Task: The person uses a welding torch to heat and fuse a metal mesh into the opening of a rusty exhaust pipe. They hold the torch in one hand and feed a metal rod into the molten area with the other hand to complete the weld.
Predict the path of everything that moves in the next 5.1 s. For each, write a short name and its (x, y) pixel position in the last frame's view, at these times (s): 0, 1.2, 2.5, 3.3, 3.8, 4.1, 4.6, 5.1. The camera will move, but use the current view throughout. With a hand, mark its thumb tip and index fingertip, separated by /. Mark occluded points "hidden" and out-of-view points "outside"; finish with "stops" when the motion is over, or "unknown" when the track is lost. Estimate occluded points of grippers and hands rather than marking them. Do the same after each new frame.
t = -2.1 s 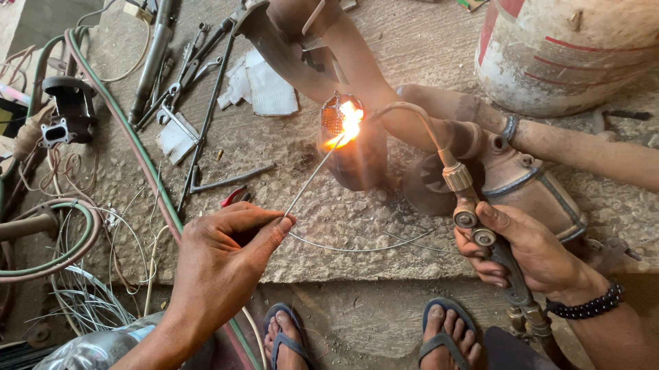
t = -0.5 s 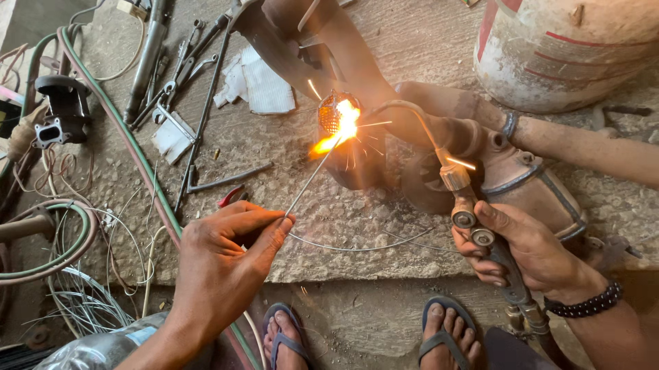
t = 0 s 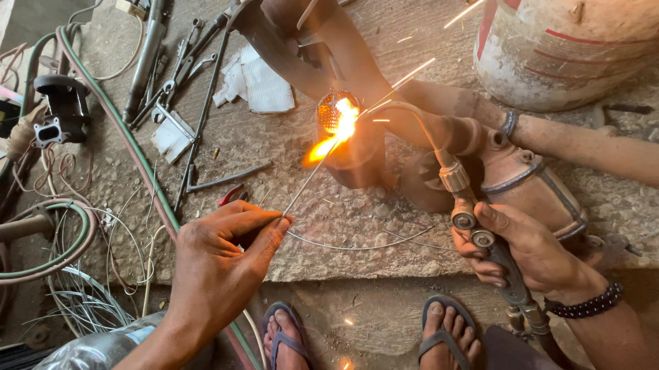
gas welding torch: (464, 206) (462, 209) (459, 212) (459, 216) (455, 231) (469, 228) (463, 229) (461, 230)
thin metal filler rod: (306, 183) (302, 181) (303, 181) (287, 182) (238, 172) (244, 162) (242, 156) (245, 155)
left hand: (284, 223)/(291, 225) (282, 219)/(287, 223) (280, 216)/(285, 228) (265, 217)/(273, 217) (187, 209)/(198, 191) (204, 190)/(205, 180) (209, 172)/(213, 162) (215, 169)/(220, 169)
right hand: (477, 207)/(479, 241) (473, 215)/(459, 240) (468, 221)/(440, 232) (467, 227)/(444, 237) (456, 246)/(445, 265) (465, 242)/(453, 246) (459, 243)/(448, 248) (455, 241)/(445, 246)

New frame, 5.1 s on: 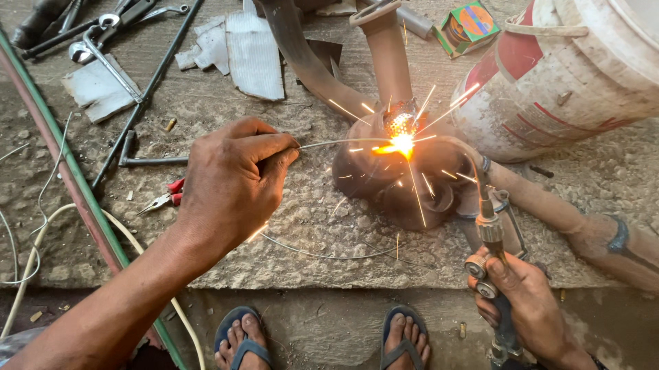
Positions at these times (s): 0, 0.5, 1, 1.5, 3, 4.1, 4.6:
gas welding torch: (493, 251) (493, 251) (492, 252) (494, 252) (456, 242) stops
thin metal filler rod: (340, 142) (342, 141) (343, 141) (345, 143) (324, 137) (320, 135) (317, 133)
left hand: (294, 150)/(298, 151) (295, 149)/(299, 148) (297, 148)/(301, 151) (300, 151)/(305, 151) (277, 151)/(283, 145) (277, 149)/(281, 148) (275, 144)/(280, 152)
right hand: (493, 260)/(469, 263) (489, 260)/(467, 268) (490, 262)/(469, 271) (492, 262)/(474, 267) (449, 252)/(437, 255) (448, 251)/(431, 248) (449, 251)/(432, 254)

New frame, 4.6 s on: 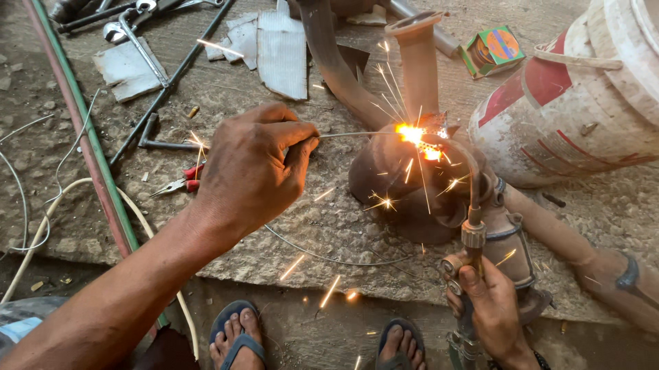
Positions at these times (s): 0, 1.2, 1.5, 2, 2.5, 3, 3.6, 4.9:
gas welding torch: (473, 257) (511, 252) (539, 237) (538, 239) (538, 236) stops
thin metal filler rod: (355, 134) (349, 131) (352, 128) (343, 128) (343, 127) (346, 126) stops
left hand: (313, 140)/(316, 148) (316, 136)/(310, 151) (309, 131)/(304, 153) (302, 128)/(294, 154) (291, 132)/(293, 154) (303, 125)/(305, 146) (301, 125)/(293, 151) (301, 130)/(303, 148)
right hand: (465, 267)/(446, 268) (502, 266)/(484, 261) (529, 256)/(502, 264) (527, 257)/(502, 260) (528, 252)/(502, 259) (527, 253)/(503, 258) (524, 253)/(499, 260) (524, 253)/(503, 263)

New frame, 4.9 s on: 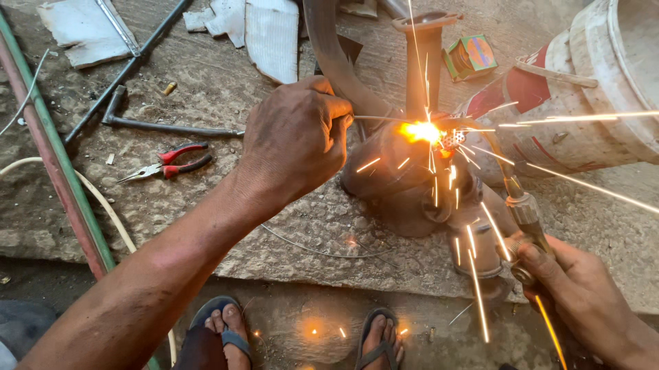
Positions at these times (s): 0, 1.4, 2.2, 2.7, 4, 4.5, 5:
gas welding torch: (532, 231) (528, 228) (528, 229) (528, 229) (497, 247) (494, 232) (470, 197)
thin metal filler rod: (381, 118) (385, 116) (387, 116) (388, 116) (415, 141) (414, 135) (423, 137)
rusty exhaust pipe with mesh opening: (383, 160) (383, 160) (383, 160) (383, 160) (401, 157) (403, 150) (399, 150)
left hand: (330, 119)/(331, 139) (338, 113)/(329, 139) (333, 121)/(332, 142) (342, 117)/(338, 137) (377, 160)/(351, 172) (361, 149)/(361, 156) (380, 154)/(384, 151)
right hand: (524, 248)/(501, 257) (518, 244)/(490, 252) (521, 246)/(495, 254) (520, 245)/(497, 261) (497, 272)/(488, 282) (491, 255)/(475, 254) (468, 213)/(447, 212)

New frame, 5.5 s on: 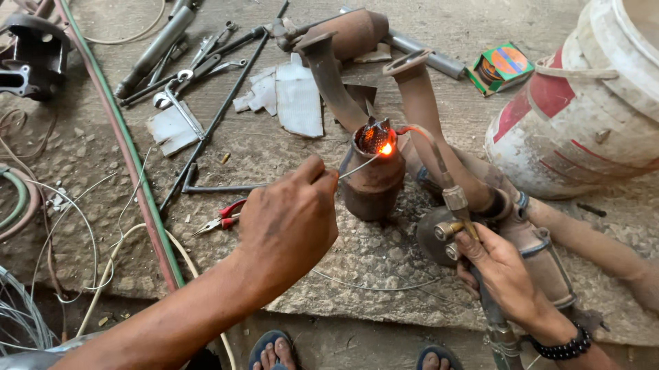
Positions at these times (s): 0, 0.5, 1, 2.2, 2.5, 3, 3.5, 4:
gas welding torch: (462, 220) (484, 227) (538, 277) (493, 206) (490, 205) (487, 190) (473, 173) (459, 173)
thin metal filler rod: (357, 169) (387, 163) (424, 190) (372, 84) (378, 67) (357, 64) (335, 61) (340, 90)
rusty exhaust pipe with mesh opening: (373, 181) (388, 175) (406, 181) (381, 158) stops
left hand: (322, 189)/(325, 192) (351, 181)/(353, 191) (378, 223)/(386, 215) (350, 85)/(344, 109) (359, 85)/(347, 106) (361, 64)/(354, 88) (300, 77)/(304, 70) (307, 110)/(312, 101)
right hand: (461, 237)/(448, 240) (483, 245)/(476, 248) (539, 296)/(520, 280) (493, 222)/(477, 227) (492, 222)/(477, 229) (487, 203)/(471, 214) (475, 181)/(459, 203) (462, 174)/(446, 204)

